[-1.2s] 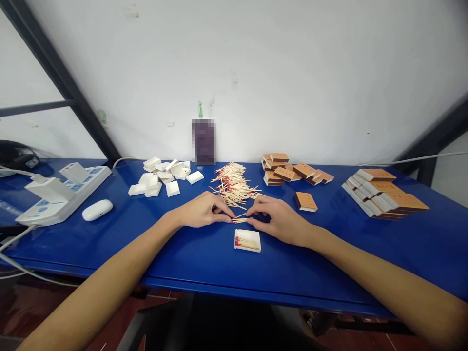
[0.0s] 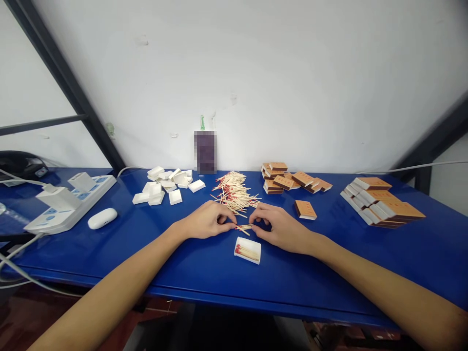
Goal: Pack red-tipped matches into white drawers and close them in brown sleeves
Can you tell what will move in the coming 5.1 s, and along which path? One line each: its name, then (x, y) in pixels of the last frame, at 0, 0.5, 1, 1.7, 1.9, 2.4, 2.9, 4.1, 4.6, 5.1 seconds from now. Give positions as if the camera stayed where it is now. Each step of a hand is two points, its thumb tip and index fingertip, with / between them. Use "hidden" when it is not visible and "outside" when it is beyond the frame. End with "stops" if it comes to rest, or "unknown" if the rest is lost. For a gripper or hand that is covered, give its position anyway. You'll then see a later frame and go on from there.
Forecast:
left hand: (236, 227)/(237, 227) (233, 224)/(232, 226) (233, 221)/(235, 224) (229, 228)/(231, 231) (235, 230)/(234, 232) (225, 213)/(224, 217) (223, 214)/(226, 215) (223, 215)/(230, 213) (223, 215)/(225, 216) (229, 217)/(226, 219)
right hand: (255, 227)/(251, 228) (253, 227)/(252, 228) (252, 226)/(250, 229) (253, 227)/(251, 230) (251, 227)/(250, 230) (249, 230)/(249, 230) (252, 220)/(244, 218) (249, 223)/(253, 227) (251, 224)/(252, 228) (250, 224)/(252, 231)

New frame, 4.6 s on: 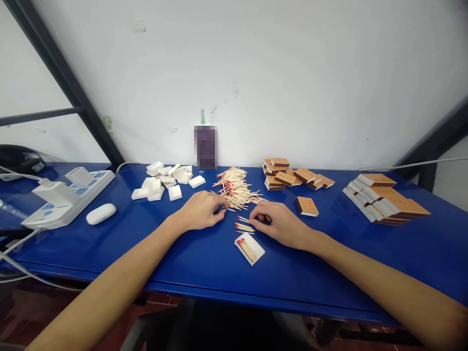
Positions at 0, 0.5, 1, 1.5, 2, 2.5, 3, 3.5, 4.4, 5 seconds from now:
left hand: (223, 211)/(226, 212) (229, 213)/(226, 216) (245, 210)/(243, 213) (214, 199)/(220, 198) (219, 203)/(221, 203) (219, 205)/(219, 208) (238, 214)/(237, 216) (234, 212)/(235, 214) (244, 242)/(249, 229) (244, 256)/(235, 233)
right hand: (251, 220)/(252, 225) (251, 220)/(252, 227) (249, 207)/(247, 210) (249, 216)/(243, 218) (254, 218)/(255, 223) (252, 217)/(254, 222) (252, 217)/(253, 224) (256, 218)/(253, 221) (247, 231)/(246, 224) (250, 223)/(250, 224)

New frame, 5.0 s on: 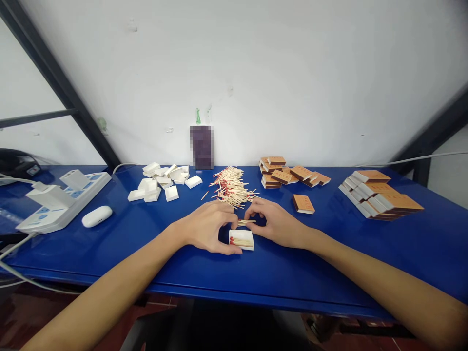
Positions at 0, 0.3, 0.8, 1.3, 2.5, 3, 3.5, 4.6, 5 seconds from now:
white matchbox drawer: (242, 240) (242, 239) (242, 240) (242, 240) (242, 240) (242, 237) (243, 235) (243, 231) (240, 224)
small bunch of red-tipped matches: (245, 222) (244, 223) (245, 224) (244, 235) (244, 238) hidden hidden hidden hidden
left hand: (241, 255)/(232, 233) (242, 257)/(230, 233) (229, 211)/(234, 211) (230, 215)/(235, 215) (240, 232)/(241, 233) (240, 253)/(239, 235) (241, 245)/(240, 235) (242, 244)/(239, 227) (240, 234)/(243, 219)
right hand: (247, 222)/(247, 223) (247, 222)/(245, 225) (250, 223)/(247, 227) (249, 233)/(245, 236) (256, 215)/(250, 217) (253, 223)/(250, 226) (259, 224)/(261, 225) (252, 224)/(253, 226) (257, 216)/(258, 222)

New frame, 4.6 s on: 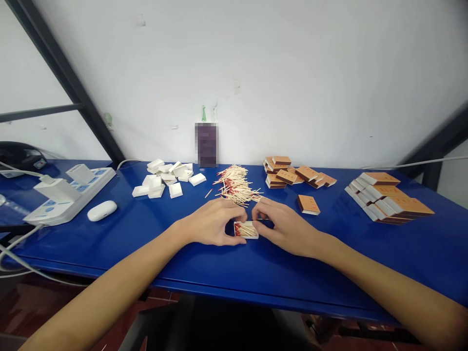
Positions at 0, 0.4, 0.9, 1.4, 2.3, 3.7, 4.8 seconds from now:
white matchbox drawer: (246, 230) (244, 223) (241, 218) (244, 230) (246, 233) stops
left hand: (246, 243)/(243, 226) (244, 233)/(247, 218) (241, 226)/(242, 212) (247, 243)/(248, 219) (214, 198)/(210, 200) (229, 214)/(228, 218) (239, 214)/(242, 204)
right hand: (256, 223)/(257, 225) (261, 215)/(262, 221) (259, 206)/(257, 209) (251, 228)/(249, 233) (253, 212)/(237, 207) (266, 209)/(263, 212) (262, 214)/(260, 216)

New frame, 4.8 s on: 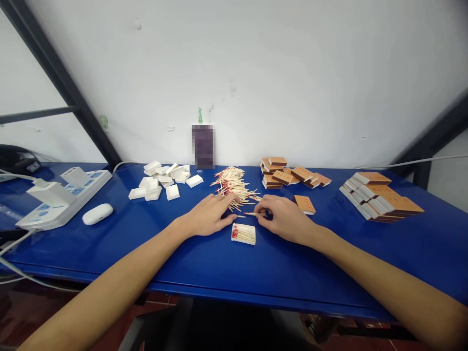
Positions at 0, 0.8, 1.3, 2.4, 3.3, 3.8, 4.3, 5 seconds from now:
small bunch of red-tipped matches: (252, 214) (243, 218) stops
red-tipped match: hidden hidden hidden hidden hidden (235, 204) (260, 204) (250, 207)
left hand: (236, 216)/(239, 205) (233, 218)/(233, 217) (230, 218)/(235, 217) (227, 212)/(234, 212) (224, 208)/(226, 207) (216, 206)/(217, 203) (218, 208)/(221, 210) (220, 210)/(230, 213)
right hand: (259, 214)/(257, 217) (251, 217)/(244, 219) (253, 216)/(248, 219) (259, 205)/(251, 201) (250, 208)/(246, 207) (237, 204)/(239, 211) (261, 201)/(256, 203) (254, 208)/(252, 210)

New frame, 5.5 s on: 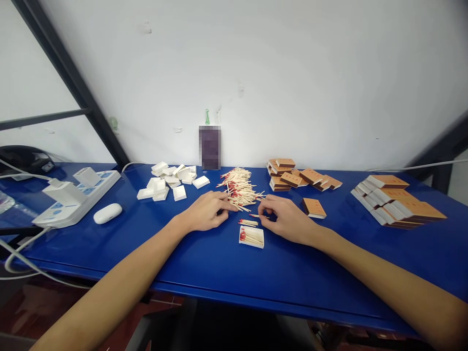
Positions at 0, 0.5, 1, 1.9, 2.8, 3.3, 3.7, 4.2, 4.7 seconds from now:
red-tipped match: (256, 215) (252, 215) (252, 215) (252, 215) (252, 216) (253, 216) (252, 214) (247, 217) hidden
left hand: (226, 211)/(238, 212) (228, 209)/(238, 209) (228, 209)/(237, 208) (229, 210)/(234, 210) (229, 210)/(232, 212) (231, 210)/(234, 211) (232, 209)/(233, 211) (236, 209)/(236, 212) (246, 220)/(249, 221)
right hand: (263, 216)/(263, 219) (255, 210)/(247, 209) (253, 215)/(243, 213) (261, 212)/(255, 211) (258, 217)/(254, 218) (260, 218)/(254, 215) (259, 215)/(253, 217) (253, 215)/(249, 219) (254, 216)/(248, 218)

